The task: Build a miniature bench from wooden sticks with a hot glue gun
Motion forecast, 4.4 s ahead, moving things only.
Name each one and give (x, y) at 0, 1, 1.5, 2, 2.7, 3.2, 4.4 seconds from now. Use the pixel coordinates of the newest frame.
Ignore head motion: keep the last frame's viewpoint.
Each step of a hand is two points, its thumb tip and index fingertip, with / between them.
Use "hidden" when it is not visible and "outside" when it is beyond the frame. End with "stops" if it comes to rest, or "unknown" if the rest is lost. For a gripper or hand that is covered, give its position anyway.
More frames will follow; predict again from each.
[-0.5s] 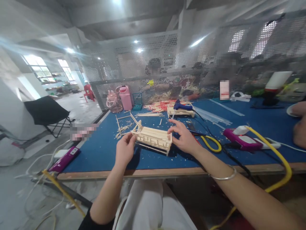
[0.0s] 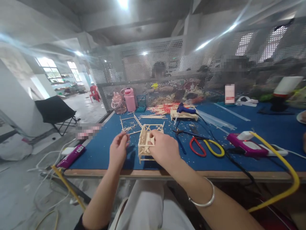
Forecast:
miniature wooden stick bench: (149, 142) (144, 137) (150, 136) (152, 138) (151, 139) (150, 138) (154, 132)
left hand: (129, 135)/(128, 134) (132, 136)/(130, 132) (136, 116)/(137, 121) (143, 126)/(142, 126) (149, 127)/(153, 116) (130, 112)/(129, 116) (128, 127)/(124, 126)
right hand: (152, 144)/(149, 141) (156, 126)/(157, 129) (161, 115)/(161, 119) (155, 124)/(154, 124) (155, 125)/(154, 124) (158, 127)/(157, 127) unknown

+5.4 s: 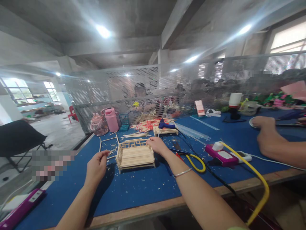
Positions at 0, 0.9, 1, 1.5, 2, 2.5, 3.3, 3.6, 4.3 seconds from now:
miniature wooden stick bench: (135, 155) (141, 152) stops
miniature wooden stick bench: (165, 130) (165, 130) (165, 130) (165, 130) (166, 122) (166, 113) (166, 121) (169, 132) (169, 132)
blue hot glue gun: (165, 125) (165, 125) (165, 125) (165, 125) hidden hidden (195, 113) (194, 117) (193, 112)
left hand: (106, 155)/(110, 153) (127, 165)/(123, 156) (127, 165)/(124, 156) (121, 157)/(119, 152) (116, 146)/(113, 143) (155, 116)/(157, 117) (160, 117)/(158, 119) (156, 117)/(155, 117) (118, 138)/(117, 138)
right hand: (144, 141)/(145, 139) (155, 133)/(154, 138) (158, 130)/(157, 135) (166, 125)/(167, 124) unknown

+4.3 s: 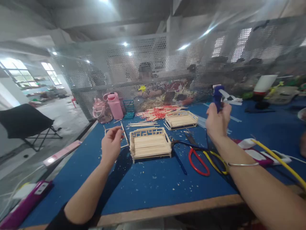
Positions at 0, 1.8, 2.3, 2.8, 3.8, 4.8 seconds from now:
miniature wooden stick bench: (150, 144) (150, 144) (150, 144) (150, 144) (145, 139) (145, 137)
blue hot glue gun: (218, 98) (175, 115) (179, 114) stops
left hand: (122, 129)/(122, 128) (126, 139)/(127, 137) (128, 138)/(130, 139) (124, 136)/(126, 136) (130, 149)/(128, 141) (132, 150)/(128, 142)
right hand: (211, 104)/(216, 104) (170, 112)/(169, 113) (151, 131)/(153, 135) unknown

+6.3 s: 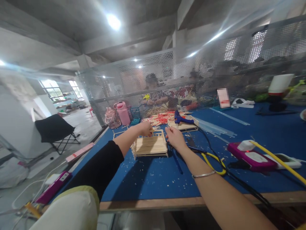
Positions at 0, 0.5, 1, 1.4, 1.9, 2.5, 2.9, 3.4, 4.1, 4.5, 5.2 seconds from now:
miniature wooden stick bench: (150, 144) (150, 144) (150, 144) (150, 144) (150, 144) (151, 144) (151, 135) (150, 136) (149, 137) (147, 133) (140, 126)
left hand: (153, 136)/(152, 133) (157, 135)/(156, 133) (156, 134)/(154, 135) (153, 136)/(155, 131) (128, 137)/(129, 138) (137, 154)/(133, 152) (138, 144)/(136, 146) (130, 144)/(133, 140) (137, 150)/(140, 147) (136, 141)/(137, 136) (129, 133)/(132, 136)
right hand: (165, 127)/(166, 133) (164, 127)/(165, 133) (164, 128)/(164, 134) (165, 127)/(165, 134) (166, 134)/(164, 137) (166, 144)/(162, 140) (163, 135)/(159, 135) (172, 134)/(167, 128) (165, 141)/(167, 144) (159, 130)/(162, 136) (161, 124)/(162, 125)

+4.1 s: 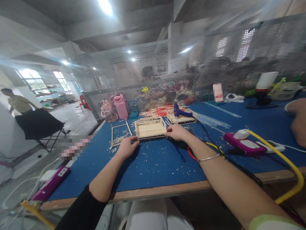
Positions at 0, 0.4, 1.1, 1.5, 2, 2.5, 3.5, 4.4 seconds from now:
miniature wooden stick bench: (151, 129) (149, 125) (141, 118) (145, 118) (138, 120) (132, 127) (146, 124) (151, 128)
left hand: (139, 143)/(141, 139) (139, 133)/(137, 129) (130, 126)/(133, 129) (134, 131)/(139, 132) (136, 134)/(141, 136) (142, 138)/(146, 139) (133, 129)/(136, 131) (140, 139)/(141, 142)
right hand: (165, 134)/(169, 136) (162, 122)/(164, 128) (166, 115)/(165, 116) (158, 122)/(155, 116) (152, 128)/(149, 120) (146, 136)/(145, 136) (162, 117)/(159, 116) (165, 133)/(163, 128)

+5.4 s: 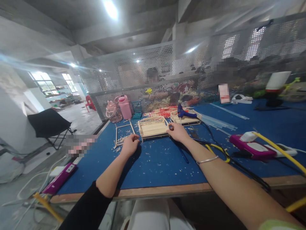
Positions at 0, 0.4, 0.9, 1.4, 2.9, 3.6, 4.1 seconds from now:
miniature wooden stick bench: (153, 128) (151, 126) (152, 126) (153, 123) (151, 123) (148, 122) (151, 125)
short wooden stick: (159, 130) (159, 130) (159, 130) (159, 130) (159, 130) (155, 132) (146, 135)
left hand: (139, 141)/(140, 138) (141, 134)/(138, 134) (142, 132)/(140, 128) (145, 137)/(142, 125) (146, 130)/(144, 131) (147, 130)/(145, 130) (150, 133)/(148, 134)
right hand: (168, 131)/(166, 128) (165, 129)/(164, 125) (164, 123)/(166, 121) (168, 124)/(169, 121) (175, 131)/(172, 132) (155, 132)/(157, 130) (150, 138)/(149, 142)

